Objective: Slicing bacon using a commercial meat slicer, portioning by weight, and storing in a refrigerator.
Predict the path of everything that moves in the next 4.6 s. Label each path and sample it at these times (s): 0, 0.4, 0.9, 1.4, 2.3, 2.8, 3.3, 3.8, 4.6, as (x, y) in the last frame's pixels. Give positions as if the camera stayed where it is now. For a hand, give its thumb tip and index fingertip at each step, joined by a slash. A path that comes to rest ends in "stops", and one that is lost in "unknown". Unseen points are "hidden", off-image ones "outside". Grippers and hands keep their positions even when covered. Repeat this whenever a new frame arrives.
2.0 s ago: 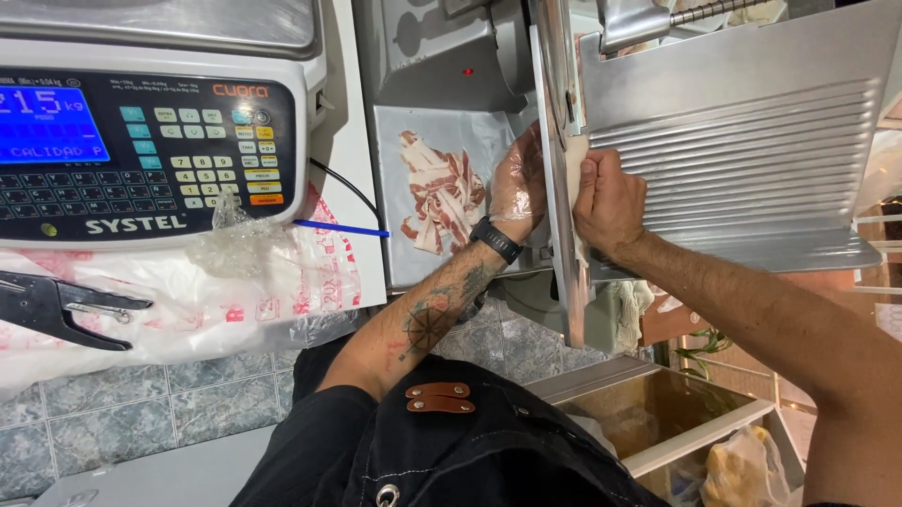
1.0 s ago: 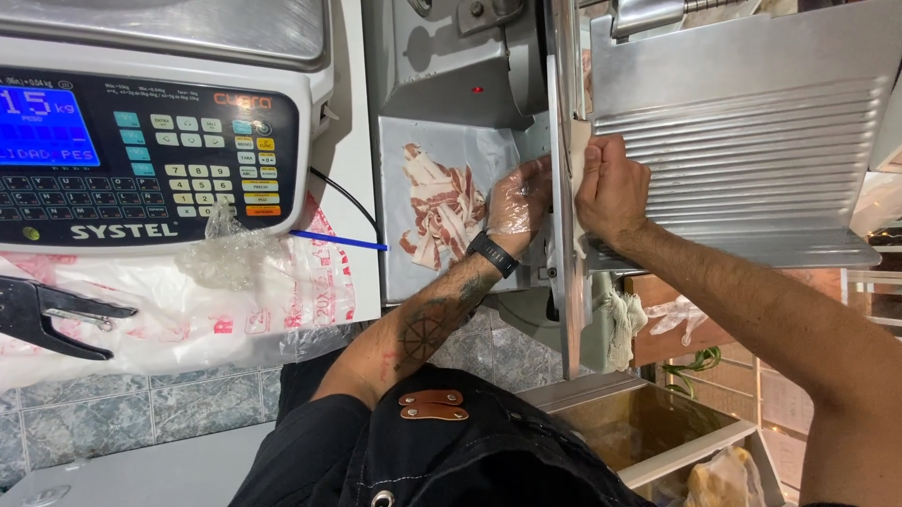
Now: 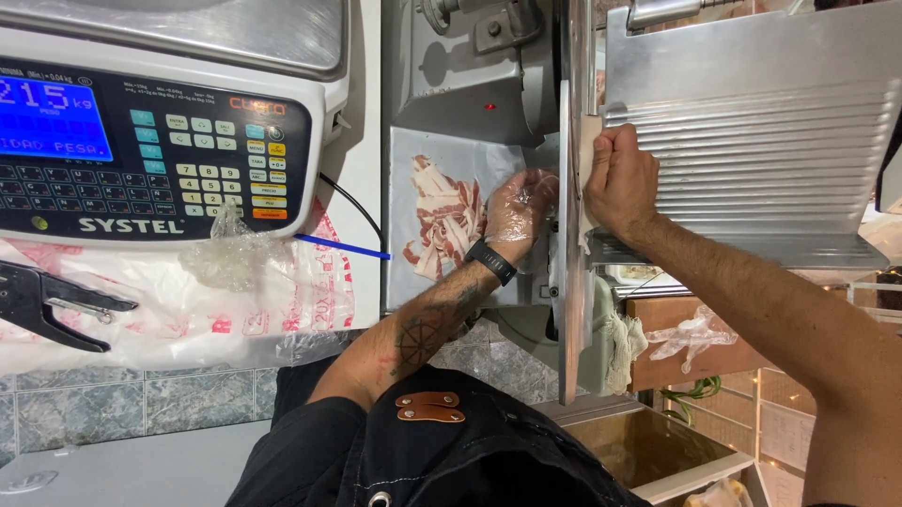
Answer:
long bacon piece with rind: (588, 166) (591, 171) (590, 170) (591, 153) (592, 95) (595, 100) (675, 59) (675, 163) (548, 475)
ribbed metal slicer carriage: (744, 144) (768, 133) stops
thin bacon slice: hidden hidden hidden (527, 178) (474, 183) (446, 188) (460, 203) hidden hidden
left hand: (553, 175)/(552, 172) (549, 177)/(545, 172) (533, 173)/(537, 171) (523, 170)/(527, 159) (473, 167)/(470, 147) (457, 184)/(467, 172) (478, 197)/(465, 198) (476, 242)/(483, 242) (457, 277)/(465, 257)
right hand: (604, 135)/(603, 146) (618, 199)/(620, 209) (601, 209)/(601, 209) (604, 193)/(604, 194) (614, 79)/(607, 82) (597, 95)/(603, 73) (705, 31)/outside (715, 145)/(736, 118) outside/(681, 451)

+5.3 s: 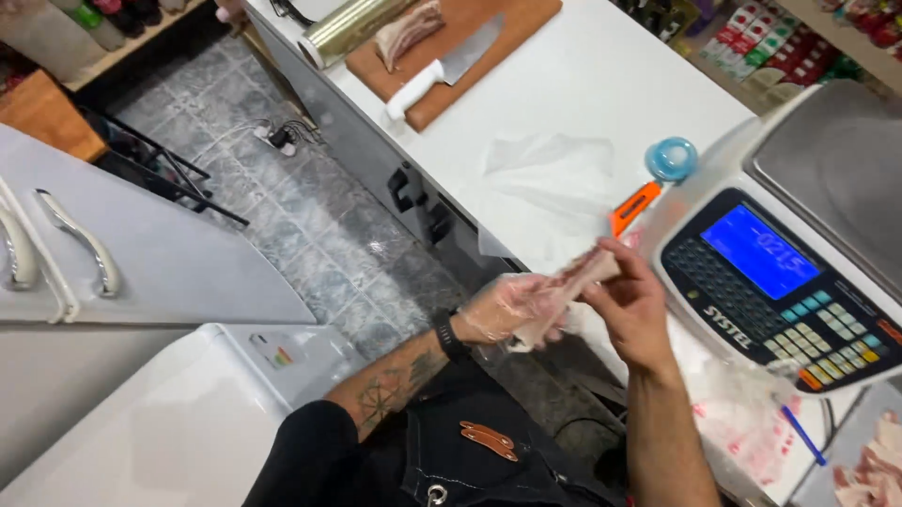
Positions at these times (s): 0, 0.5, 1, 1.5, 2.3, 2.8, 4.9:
long bacon piece with rind: (567, 293) (326, 117) outside (184, 74) (159, 345) outside outside
thick bacon chunk: (409, 32) (384, 34) outside (442, 49) stops
white upper refrigerator door: (20, 275) (20, 275) (20, 275) (20, 275) (4, 52) outside outside
left hand: (551, 304)/(565, 287) (331, 146)/(325, 133) (322, 58)/(320, 31) (248, 91)/(244, 92) (198, 329)/(187, 340) (26, 152)/(6, 162) (207, 165)/(212, 164)
right hand: (587, 289)/(604, 239) (407, 42)/(391, 9) outside (237, 14)/outside (103, 104)/(114, 102) outside outside

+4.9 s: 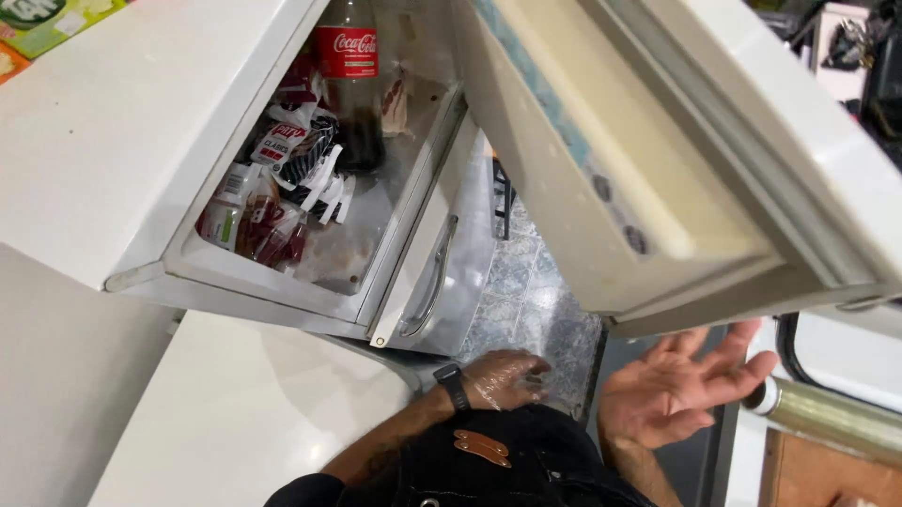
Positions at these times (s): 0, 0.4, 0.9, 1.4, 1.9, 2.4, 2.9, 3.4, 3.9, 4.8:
white upper refrigerator door: (684, 162) (485, 228) (485, 228) hidden hidden hidden hidden hidden hidden hidden
left hand: (545, 393)/(547, 370) (519, 428)/(537, 383) (412, 252)/(420, 254) outside outside outside outside outside outside outside
right hand: (711, 412)/(773, 357) (737, 485)/(776, 487) outside outside unknown

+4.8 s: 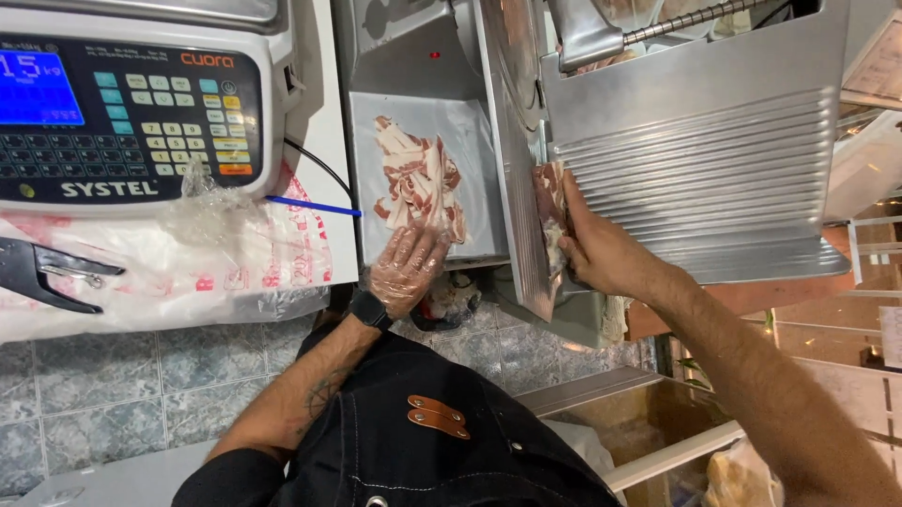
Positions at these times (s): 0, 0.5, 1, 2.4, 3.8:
thick bacon chunk: (551, 211) (550, 198) (548, 174) (543, 119) (543, 52)
ribbed metal slicer carriage: (698, 158) (700, 135) (697, 109) (685, 49) outside
thin bacon slice: hidden hidden hidden (516, 125) (476, 190)
left hand: (445, 258)/(448, 240) (521, 328)/(504, 324) (513, 166)/(514, 137) (534, 126)/(540, 113) (485, 186)/(479, 189)
right hand: (562, 246)/(566, 173) (559, 224)/(563, 155) (555, 200)/(553, 128) (549, 146)/(546, 77) (540, 70)/(541, 2)

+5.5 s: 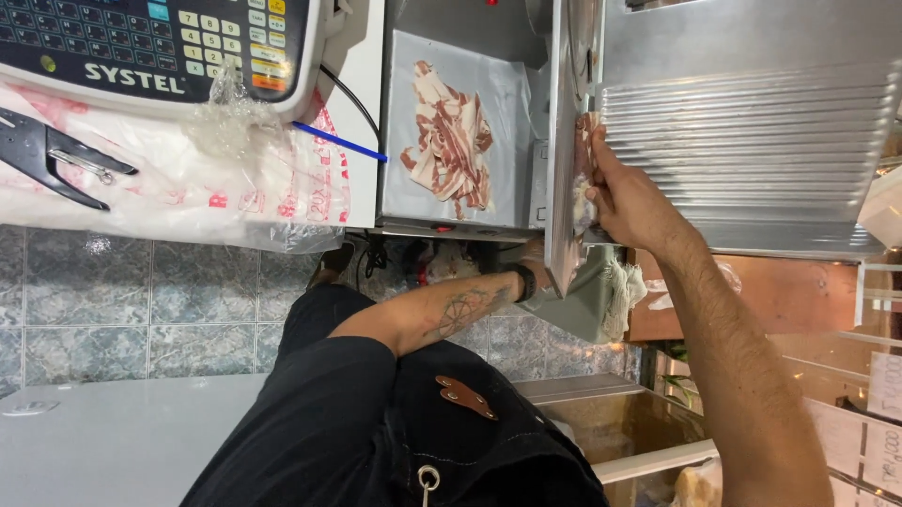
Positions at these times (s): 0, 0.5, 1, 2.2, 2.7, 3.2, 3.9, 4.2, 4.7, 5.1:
thick bacon chunk: (586, 172) (584, 145) (588, 113) (591, 36) (592, 25) (592, 18) (591, 17) (590, 19) outside (662, 66)
ribbed metal slicer carriage: (744, 134) (734, 82) (729, 37) outside outside stops
thin bacon slice: hidden hidden (554, 93) (531, 106) (449, 113) (452, 125) (436, 113) (436, 116) (428, 107) (447, 129)
left hand: (557, 255)/(564, 254) (558, 108)/(565, 87) (581, 114)/(573, 69) (538, 107)/(524, 119) (463, 116)/(469, 119) (459, 120)/(467, 125) (435, 104)/(445, 103) (437, 103)/(447, 100) (427, 104)/(443, 106) (434, 124)/(449, 132)
right hand: (585, 197)/(597, 129) (587, 164)/(596, 94) (593, 133)/(601, 61) (593, 54)/outside (605, 3)/outside outside outside outside outside (706, 56)/(716, 17)

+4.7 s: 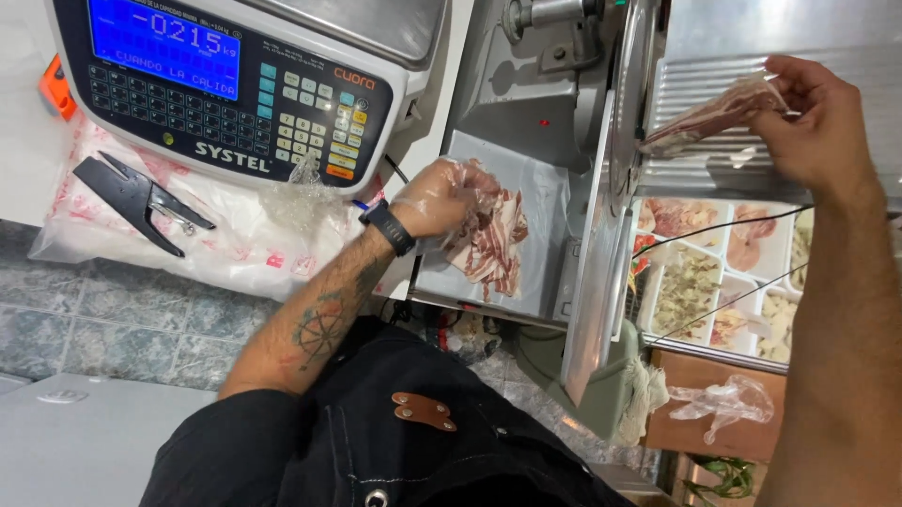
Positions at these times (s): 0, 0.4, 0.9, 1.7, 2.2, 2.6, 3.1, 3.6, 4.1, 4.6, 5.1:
thick bacon chunk: (712, 117) (703, 190) (686, 320) (613, 327) (597, 339) (595, 328) (597, 307) (605, 263) (609, 247) (614, 233) (621, 227)
ribbed metal slicer carriage: (782, 92) (782, 92) (793, 299) (767, 360) (762, 341) (762, 341) (771, 302) (762, 270) (765, 242) (769, 225) (775, 216)
thin bacon slice: (479, 197) (493, 223) hidden hidden hidden hidden hidden hidden hidden hidden hidden
left hand: (479, 194)/(493, 198) (483, 217)/(495, 224) (500, 314)/(511, 262) (511, 358)/(529, 343) (511, 350)/(525, 334) (521, 342)/(535, 326) (548, 280)/(556, 258) (579, 223)/(593, 210) (601, 219)/(601, 204) (598, 219)/(599, 213) (589, 222)/(596, 219)
right hand: (754, 113)/(762, 67) (747, 190)/(760, 157) (723, 330)/(713, 307) (618, 365)/(625, 349) (593, 371)/(616, 323) (615, 311)/(611, 316) (611, 292)/(612, 296) (620, 247)/(619, 254) (629, 219)/(623, 230) (635, 206)/(631, 219) (645, 221)/(641, 227)

